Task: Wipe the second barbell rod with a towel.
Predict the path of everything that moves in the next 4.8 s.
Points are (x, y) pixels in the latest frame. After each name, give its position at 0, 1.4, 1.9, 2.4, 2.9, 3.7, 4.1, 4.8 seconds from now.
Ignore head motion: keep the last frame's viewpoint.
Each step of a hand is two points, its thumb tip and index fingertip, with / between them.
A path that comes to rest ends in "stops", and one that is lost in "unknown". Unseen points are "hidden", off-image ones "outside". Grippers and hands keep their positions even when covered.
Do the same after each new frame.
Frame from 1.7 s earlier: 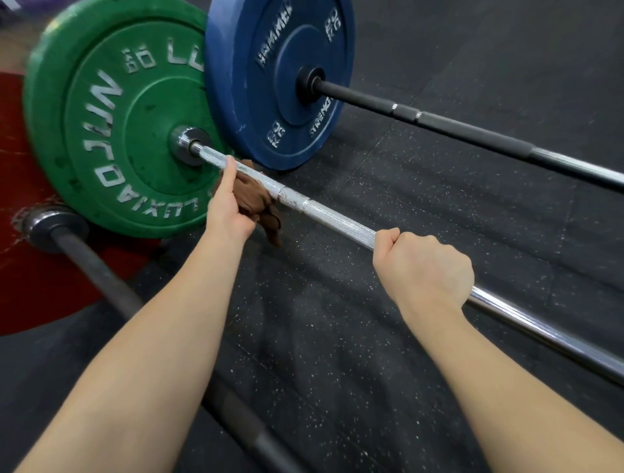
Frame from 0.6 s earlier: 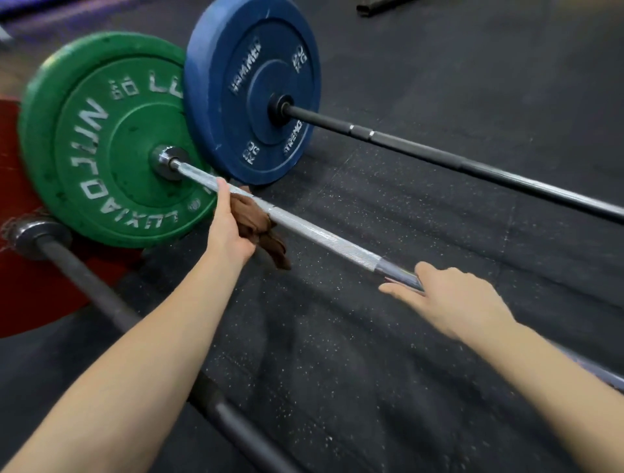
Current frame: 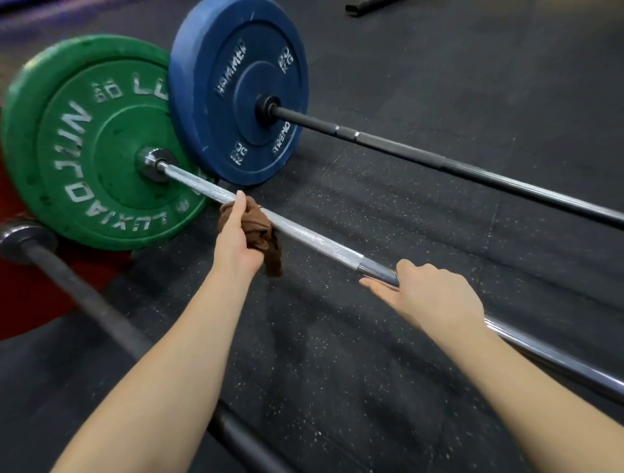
brown towel: (256, 228) (262, 234) (284, 245) (288, 246) (287, 244) (337, 277) (293, 251) (321, 263)
left hand: (242, 192)/(250, 197) (249, 205)/(261, 204) (264, 218)/(288, 218) (277, 215)/(287, 221) (266, 216)/(290, 216) (321, 242)/(338, 246) (271, 217)/(289, 226) (294, 225)/(314, 238)

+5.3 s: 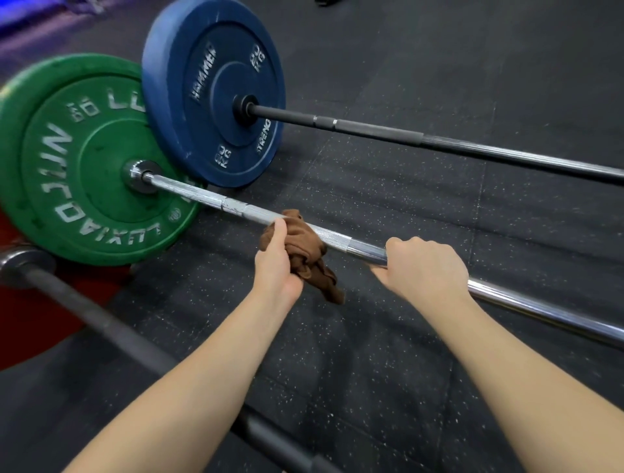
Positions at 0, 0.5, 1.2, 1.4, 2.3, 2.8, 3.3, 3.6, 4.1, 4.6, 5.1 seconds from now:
brown towel: (304, 249) (340, 266) (353, 268) (385, 279) (368, 269) (413, 286) (363, 272) (446, 302) (426, 290) (454, 301) (439, 291)
left hand: (280, 219)/(293, 229) (323, 231)/(343, 235) (342, 230)/(345, 244) (368, 239)/(375, 246) (348, 235)/(337, 253) (393, 254)/(390, 266) (348, 243)/(349, 252) (430, 262)/(422, 275) (412, 261)/(406, 270) (442, 267)/(436, 277) (432, 254)/(412, 266)
right hand: (371, 261)/(399, 262) (374, 261)/(401, 259) (485, 323)/(480, 267) (509, 316)/(483, 263) (530, 334)/(517, 283) (537, 307)/(518, 289) (538, 307)/(519, 289) (541, 306)/(523, 288) (538, 307)/(521, 287) (540, 309)/(522, 288) (534, 319)/(525, 284)

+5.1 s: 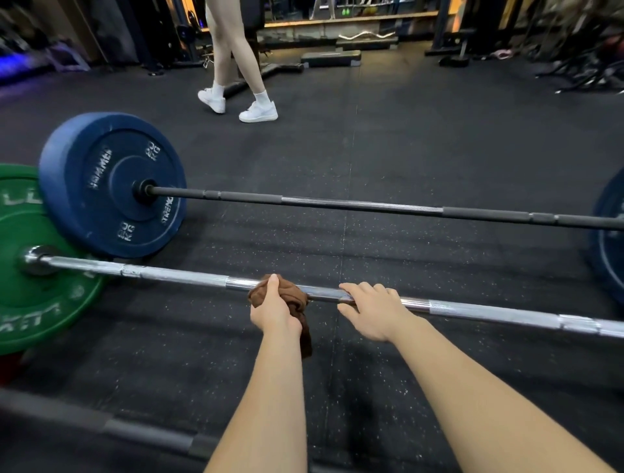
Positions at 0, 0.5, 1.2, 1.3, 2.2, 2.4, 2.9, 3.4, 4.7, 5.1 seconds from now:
brown towel: (291, 299) (321, 307) (299, 303) (306, 301) (307, 302) (330, 303) (359, 310) (320, 304) (372, 319) (355, 315)
left hand: (278, 274)/(273, 287) (307, 281)/(306, 292) (285, 278)/(285, 289) (290, 279)/(289, 290) (290, 280)/(292, 292) (312, 283)/(315, 292) (342, 286)/(345, 297) (299, 285)/(303, 292) (357, 292)/(359, 302) (342, 288)/(342, 299)
right hand: (341, 301)/(341, 282) (378, 300)/(395, 304) (379, 304)/(400, 303) (379, 303)/(400, 303) (379, 304)/(402, 302) (380, 303)/(402, 302) (381, 303)/(399, 302) (378, 305)/(391, 293) (480, 319)/(484, 305) (479, 321)/(482, 304)

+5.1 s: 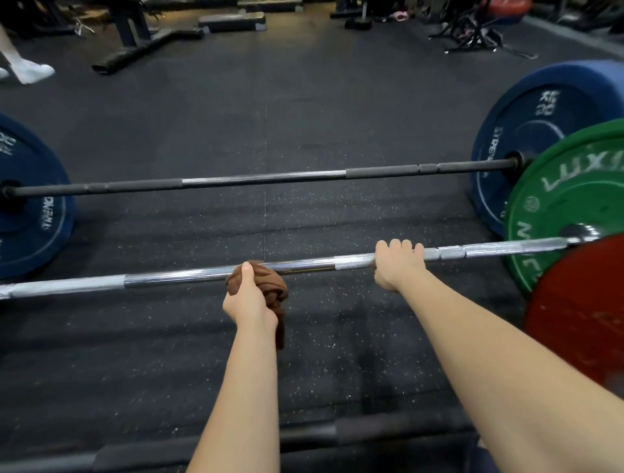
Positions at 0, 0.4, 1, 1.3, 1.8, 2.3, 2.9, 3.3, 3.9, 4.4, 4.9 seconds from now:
brown towel: (268, 287) (300, 282) (342, 286) (336, 295) (323, 294) (321, 291) (367, 282) (347, 284) (357, 287) (407, 279) (375, 285)
left hand: (250, 263)/(254, 274) (279, 260)/(285, 269) (326, 258)/(328, 274) (321, 265)/(333, 279) (301, 266)/(284, 282) (297, 246)/(293, 254) (305, 249)/(294, 245) stops
right hand: (381, 268)/(383, 253) (382, 268)/(382, 252) (373, 272)/(382, 243) (364, 264)/(362, 297) (322, 282)/(314, 292) (337, 272)/(323, 276) (389, 271)/(379, 270) (365, 279)/(359, 270) (374, 278)/(368, 272) (424, 270)/(419, 263) (398, 273)/(392, 267)

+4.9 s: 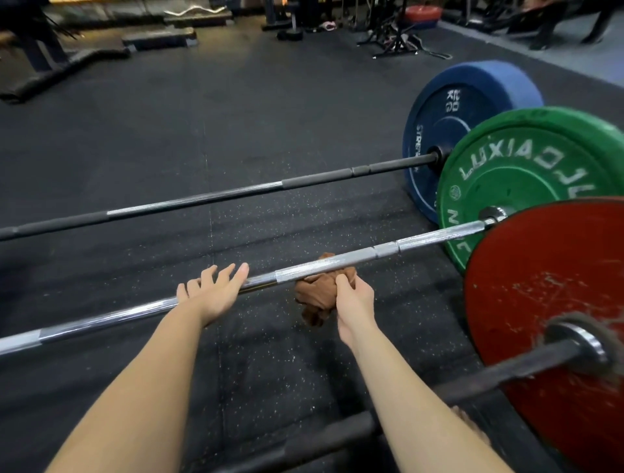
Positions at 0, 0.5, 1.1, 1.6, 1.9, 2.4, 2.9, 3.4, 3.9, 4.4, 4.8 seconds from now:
brown towel: (319, 292) (363, 280) (364, 280) (337, 286) (378, 273) (350, 281) (391, 272) (413, 261) (393, 268) (400, 268) (436, 261)
left hand: (245, 265)/(233, 261) (246, 266)/(235, 263) (245, 266)/(242, 268) (246, 266)/(239, 266) (247, 267)/(241, 267) (248, 267)/(238, 266) (249, 267)/(239, 265) (250, 268)/(239, 265) (252, 267)/(235, 268) (293, 266)/(269, 257) (332, 263)/(312, 260)
right hand: (339, 276)/(333, 271) (382, 268)/(377, 267) (382, 265)/(381, 266) (353, 271)/(352, 270) (392, 264)/(394, 254) (367, 270)/(367, 261) (403, 261)/(403, 253) (429, 252)/(427, 247) (412, 253)/(410, 245) (419, 253)/(422, 245) (455, 248)/(455, 240)

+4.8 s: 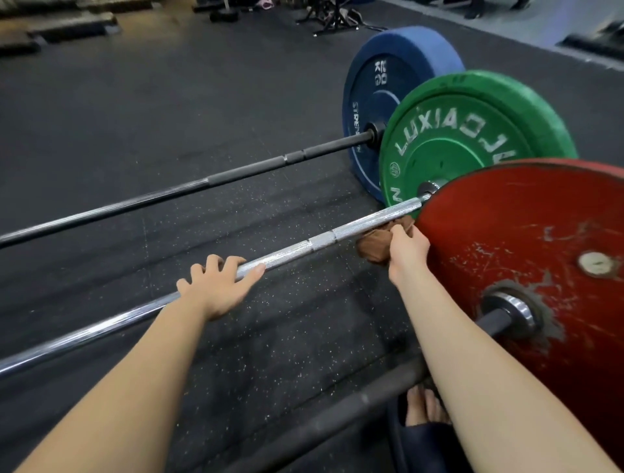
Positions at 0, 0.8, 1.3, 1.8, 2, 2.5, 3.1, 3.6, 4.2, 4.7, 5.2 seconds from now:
brown towel: (377, 244) (381, 229) (379, 235) (401, 214) (395, 199) (392, 204) (394, 218) (389, 207) (380, 204) (371, 209) (358, 220)
right hand: (393, 228)/(394, 220) (392, 220)/(400, 209) (404, 220)/(400, 209) (396, 222)/(413, 203) (391, 208)/(404, 191) (391, 218)/(414, 195) (384, 213)/(405, 227) (381, 208)/(400, 213) (370, 207)/(408, 206) (359, 213)/(393, 212) (342, 227)/(380, 216)

